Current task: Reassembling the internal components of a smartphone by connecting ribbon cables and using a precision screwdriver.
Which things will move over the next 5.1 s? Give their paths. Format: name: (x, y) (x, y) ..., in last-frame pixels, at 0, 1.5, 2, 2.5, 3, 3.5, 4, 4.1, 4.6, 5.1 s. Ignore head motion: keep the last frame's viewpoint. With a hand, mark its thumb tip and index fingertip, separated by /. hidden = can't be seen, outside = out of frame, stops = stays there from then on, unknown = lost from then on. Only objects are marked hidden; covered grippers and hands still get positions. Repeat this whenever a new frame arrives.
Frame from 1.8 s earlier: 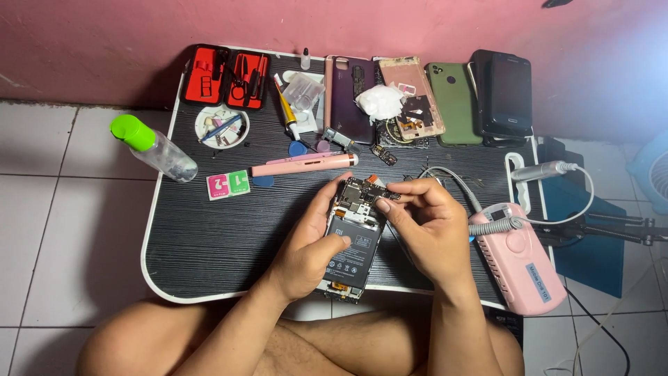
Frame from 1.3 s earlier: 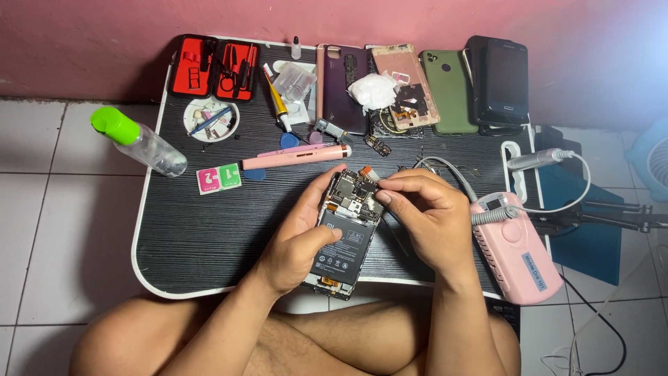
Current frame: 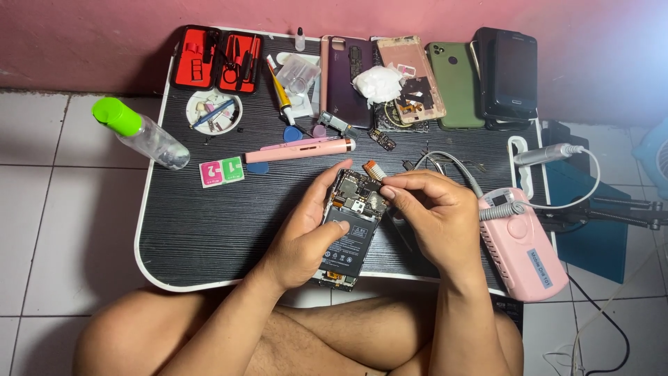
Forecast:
opened smartphone with exposed battery: (349, 229) (347, 234) (351, 228) (339, 229) (347, 227) (351, 231) (306, 212) (300, 213) (295, 213) (321, 225)
left hand: (341, 224)/(348, 157) (347, 206)/(360, 165) (349, 207)/(357, 167) (347, 195)/(360, 171) (340, 192)/(351, 166) (339, 198)/(349, 175) (300, 184)/(313, 158) (295, 188)/(309, 158) (288, 187)/(324, 146) (331, 196)/(334, 165)
right hand: (386, 186)/(387, 179) (388, 193)/(385, 190) (375, 194)/(376, 181) (363, 192)/(363, 182) (360, 194)/(363, 160) (374, 201)/(376, 184) (338, 212)/(363, 163) (335, 209)/(350, 169) (347, 209)/(325, 196) (363, 197)/(364, 175)

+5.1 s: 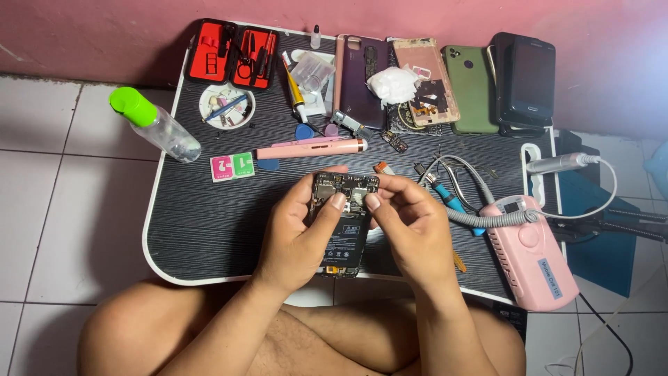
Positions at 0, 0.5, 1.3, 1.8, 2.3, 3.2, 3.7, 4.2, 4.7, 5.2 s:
opened smartphone with exposed battery: (342, 225) (341, 231) (347, 205) (343, 204) (338, 206) (324, 212) stops
blue precision screwdriver: (447, 196) (447, 196) (447, 196) (447, 196) (447, 196) (447, 196) (447, 196) (448, 194) (450, 193) (489, 167)
left hand: (343, 196)/(347, 165) (329, 185)/(347, 179) (387, 234)/(337, 159) (356, 228)/(359, 183) (350, 236)/(368, 208) (369, 250)/(372, 219) (395, 262)/(394, 229) (391, 262)/(392, 229) (415, 199)/(435, 172) (481, 237)/(476, 239)
right hand: (374, 198)/(375, 176) (373, 198)/(375, 185) (387, 188)/(387, 191) (397, 210)/(396, 212) (430, 234)/(432, 227) (448, 237)/(453, 230) (450, 173)/(453, 174) (441, 205)/(442, 182) (460, 172)/(459, 166) (433, 179)/(447, 171)

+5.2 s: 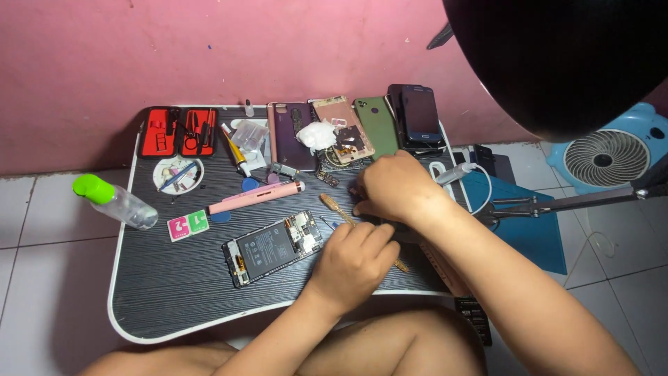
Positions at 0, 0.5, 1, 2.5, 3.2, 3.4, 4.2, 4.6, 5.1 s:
blue precision screwdriver: (373, 189) (391, 153) (404, 205) (441, 187) (381, 199) (368, 209) (357, 213) (357, 210) (338, 216)
left hand: (395, 243)/(394, 246) (361, 230)/(373, 222) (318, 153)/(318, 125) (323, 210)/(316, 208) (321, 226)/(318, 223) (319, 227)/(308, 229) (312, 230)/(306, 232) (318, 235)/(302, 221) (319, 295)/(306, 243)
right hand: (360, 205)/(370, 197) (392, 146)/(391, 133) (404, 203)/(402, 197) (421, 196)/(440, 166) (377, 215)/(448, 192) (369, 225)/(444, 203) (361, 228)/(434, 207) (359, 225)/(429, 201) (353, 226)/(389, 211)

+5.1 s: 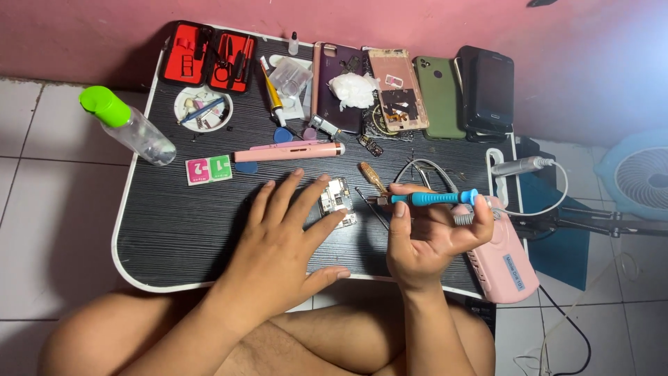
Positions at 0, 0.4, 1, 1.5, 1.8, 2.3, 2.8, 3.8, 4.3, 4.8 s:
blue precision screwdriver: (423, 198) (415, 188) (401, 196) (393, 204) (386, 205) (403, 201) (390, 155) (377, 157) (378, 157) (379, 167)
right hand: (404, 206)/(462, 199) (400, 197)/(454, 187) (388, 207)/(433, 190) (379, 216)/(422, 200) (374, 217)/(415, 201) (394, 209)/(438, 195) (383, 171)/(420, 139) (369, 173)/(405, 147) (371, 171)/(405, 146) (372, 181)/(406, 154)

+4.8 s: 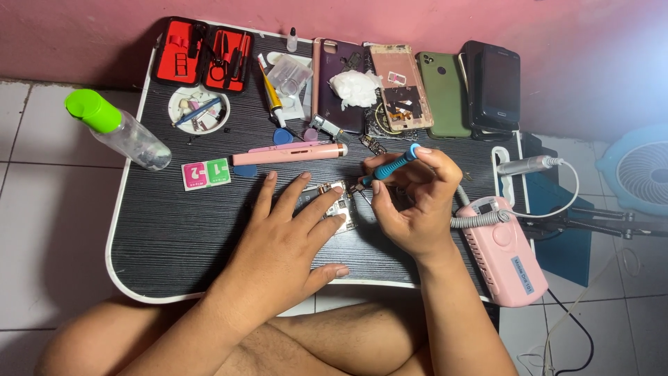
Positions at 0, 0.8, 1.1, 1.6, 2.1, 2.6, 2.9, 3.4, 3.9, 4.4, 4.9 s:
opened smartphone with exposed battery: (316, 210) (316, 210) (316, 210) (316, 210) (316, 210) (316, 210) (316, 210) (321, 208) (323, 196) (314, 208) (316, 210)
blue precision screwdriver: (385, 170) (378, 170) (371, 175) (360, 184) (366, 178) (372, 173) (366, 178) (419, 178) (428, 219) (369, 209) (367, 204)
left hand: (347, 272)/(342, 219) (345, 273)/(343, 216) (341, 273)/(343, 216) (342, 271)/(341, 218) (337, 270)/(344, 220) (339, 270)/(344, 218) (337, 268)/(344, 219) (334, 237)/(329, 177) (342, 228)/(340, 176) (338, 180)/(329, 129) (331, 179)/(339, 140)
right hand: (377, 184)/(415, 157) (370, 181)/(376, 151) (349, 157)/(395, 150) (357, 158)/(410, 174) (357, 177)/(395, 170) (377, 178)/(382, 163) (369, 190)/(387, 165) (426, 190)/(435, 181) (439, 239)/(435, 217) (376, 231)/(382, 212) (373, 227)/(378, 208)

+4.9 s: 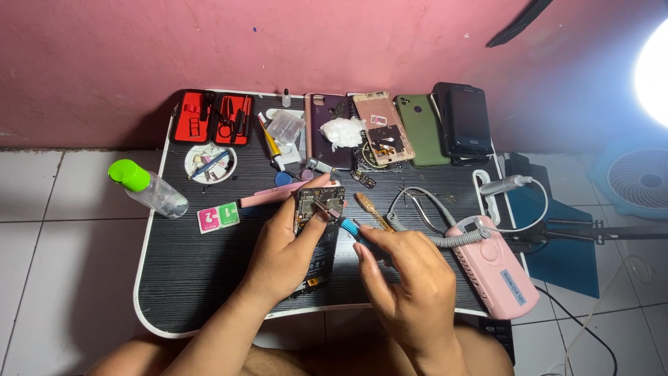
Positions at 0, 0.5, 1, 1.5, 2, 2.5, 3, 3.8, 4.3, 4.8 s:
opened smartphone with exposed battery: (315, 239) (317, 240) (320, 242) (321, 243) (322, 247) (311, 249) (296, 253) (296, 252) (281, 233) (327, 235)
blue precision screwdriver: (353, 229) (354, 227) (356, 228) (354, 222) (346, 218) (386, 225) (357, 245) (347, 231) (282, 254) (211, 279)
left hand: (323, 210)/(328, 177) (326, 214)/(331, 179) (330, 216)/(336, 182) (331, 219)/(338, 190) (333, 221)/(339, 197) (321, 219)/(329, 191) (299, 220)/(297, 186) (290, 225)/(296, 197) (262, 199)/(257, 166) (305, 219)/(290, 179)
right hand: (360, 248)/(363, 231) (362, 250)/(367, 233) (367, 251)/(369, 233) (373, 241)/(375, 233) (368, 240)/(364, 217) (382, 231)/(399, 230) (358, 262)/(368, 250) (347, 241)/(354, 235) (331, 263)/(331, 250) (268, 316)/(279, 293)

